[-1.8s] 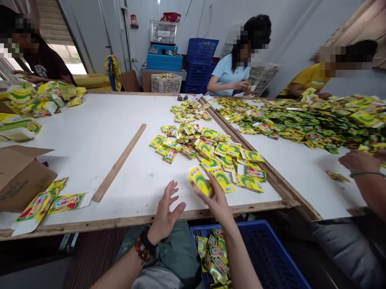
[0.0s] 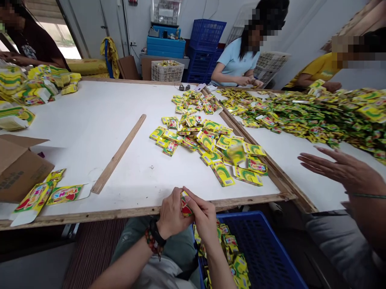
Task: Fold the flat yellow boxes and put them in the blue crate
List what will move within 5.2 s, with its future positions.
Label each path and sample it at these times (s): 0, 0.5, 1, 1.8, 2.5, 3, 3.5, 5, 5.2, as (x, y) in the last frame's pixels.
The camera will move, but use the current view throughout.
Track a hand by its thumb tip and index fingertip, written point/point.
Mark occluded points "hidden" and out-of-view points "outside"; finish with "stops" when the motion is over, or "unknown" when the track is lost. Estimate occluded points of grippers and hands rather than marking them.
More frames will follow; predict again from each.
small yellow box: (224, 175) (224, 175) (224, 175) (224, 175) (224, 175) (218, 174) (188, 198) (183, 210) (185, 210)
left hand: (192, 210)/(186, 192) (185, 206)/(183, 194) (184, 203)/(185, 191) (189, 205)/(189, 192) (191, 209)/(190, 194) (186, 201)/(188, 192) (193, 205)/(184, 185) (190, 219)/(175, 200) (191, 220)/(179, 206)
right hand: (185, 197)/(181, 188) (180, 205)/(174, 189) (177, 198)/(173, 185) (183, 201)/(179, 190) (186, 205)/(187, 191) (213, 181)/(219, 170) (196, 197)/(185, 184) (178, 207)/(176, 192) (176, 205)/(176, 189)

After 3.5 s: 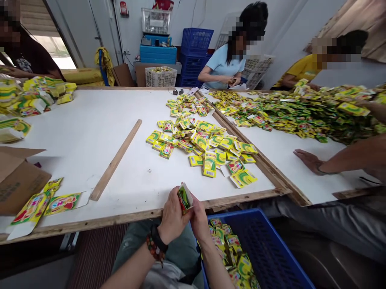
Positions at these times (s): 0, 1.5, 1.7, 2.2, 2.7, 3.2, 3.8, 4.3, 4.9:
small yellow box: (185, 198) (180, 209) (182, 208) (181, 204) (179, 204) hidden hidden hidden hidden
small yellow box: (209, 165) (209, 165) (209, 165) (209, 165) (209, 165) (211, 163) (186, 201) (187, 204) (189, 205)
left hand: (191, 206)/(181, 186) (188, 219)/(173, 201) (189, 220)/(177, 207) (187, 211)/(179, 192) (176, 206)/(179, 200) (180, 199)/(183, 196) (191, 205)/(177, 182) (195, 211)/(188, 193) (193, 211)/(192, 196)
right hand: (193, 197)/(182, 185) (175, 207)/(174, 193) (174, 206)/(173, 191) (176, 212)/(174, 196) (174, 214)/(167, 198) (205, 173)/(217, 165) (193, 194)/(181, 189) (187, 198)/(183, 190) (196, 209)/(190, 198)

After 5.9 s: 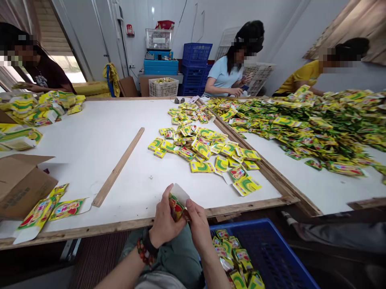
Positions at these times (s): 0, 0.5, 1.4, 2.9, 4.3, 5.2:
small yellow box: (177, 204) (175, 206) (206, 233) hidden hidden hidden
small yellow box: (170, 147) (170, 147) (170, 147) (182, 212) (185, 221) hidden
small yellow box: (160, 153) (160, 153) (160, 153) (160, 153) (159, 206) (171, 200)
left hand: (182, 213)/(171, 187) (185, 219)/(179, 202) (186, 210)/(188, 193) (187, 220)/(180, 205) (183, 220)/(177, 197) (178, 210)/(168, 187)
right hand: (185, 199)/(173, 198) (177, 215)/(174, 200) (208, 223)/(204, 214) (181, 208)/(176, 195) (198, 218)/(194, 206) (179, 191)/(174, 190)

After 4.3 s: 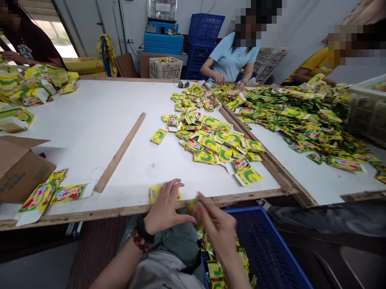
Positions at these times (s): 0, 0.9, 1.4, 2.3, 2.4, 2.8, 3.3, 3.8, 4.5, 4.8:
small yellow box: (163, 193) (176, 188) (180, 197) (190, 208) (224, 236) hidden hidden hidden hidden hidden
small yellow box: (159, 136) (159, 136) (159, 136) (159, 136) (159, 136) (176, 145) (190, 200) (184, 199) (176, 195) (179, 193)
left hand: (187, 206)/(181, 185) (182, 197)/(173, 175) (183, 202)/(176, 189) (186, 201)/(189, 187) (179, 170)/(178, 161) (173, 154)/(174, 146) (185, 201)/(175, 178) (185, 203)/(178, 187) (184, 203)/(176, 186) (186, 207)/(179, 187)
right hand: (203, 206)/(199, 194) (185, 180)/(180, 178) (184, 190)/(182, 179) (198, 203)/(191, 191) (215, 214)/(210, 208) (210, 204)/(207, 190) (188, 186)/(182, 189) (180, 199)/(177, 186) (176, 196)/(173, 185) (182, 201)/(177, 189)

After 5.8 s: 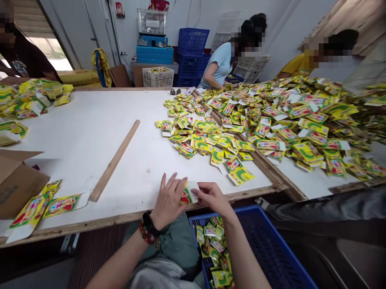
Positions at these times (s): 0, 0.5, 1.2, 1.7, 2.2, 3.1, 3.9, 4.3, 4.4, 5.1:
small yellow box: (186, 195) (176, 201) (177, 197) hidden hidden hidden hidden hidden hidden hidden
small yellow box: (241, 176) (241, 176) (241, 176) (244, 175) (186, 200) (181, 199) (218, 230) hidden hidden hidden
small yellow box: (233, 165) (233, 165) (233, 165) (233, 165) (233, 165) (233, 165) (233, 165) (221, 160) (218, 160) (183, 196)
left hand: (186, 201)/(188, 180) (183, 207)/(176, 190) (183, 205)/(181, 192) (185, 206)/(185, 193) (190, 205)/(183, 182) (186, 205)/(184, 192) (199, 221)/(189, 188) (185, 199)/(185, 189) (183, 197)/(185, 189) (187, 199)/(176, 183)
right hand: (191, 187)/(187, 193) (176, 202)/(171, 191) (176, 203)/(170, 190) (235, 180)/(237, 170) (192, 192)/(186, 180) (178, 202)/(174, 187) (209, 209)/(206, 200) (223, 165)/(217, 154) (216, 164)/(216, 155) (185, 194)/(183, 183)

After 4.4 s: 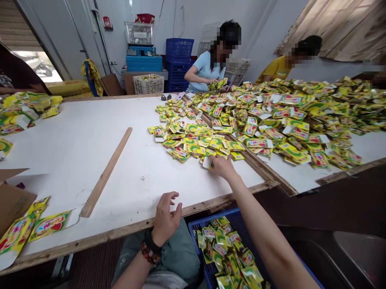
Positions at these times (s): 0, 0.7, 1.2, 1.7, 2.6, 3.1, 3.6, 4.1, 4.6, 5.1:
small yellow box: (210, 163) (175, 204) (170, 201) (169, 202) (166, 202) hidden hidden hidden hidden hidden
small yellow box: hidden (179, 155) (179, 155) (179, 155) (179, 155) (181, 155) (157, 194) (172, 207) (172, 207) (174, 203)
left hand: (179, 204)/(179, 195) (182, 206)/(170, 191) (183, 208)/(172, 191) (182, 208)/(175, 200) (184, 212)/(178, 198) (169, 194)/(167, 188) (169, 192)/(154, 183) (181, 214)/(171, 200) (185, 211)/(176, 198) (185, 212)/(177, 196)
right hand: (210, 167)/(208, 158) (180, 201)/(177, 190) (172, 205)/(169, 193) (173, 200)/(169, 192) (177, 210)/(170, 199) (182, 162)/(184, 150) (176, 223)/(170, 205) (177, 207)/(171, 191) (172, 200)/(168, 192) (175, 207)/(177, 188)

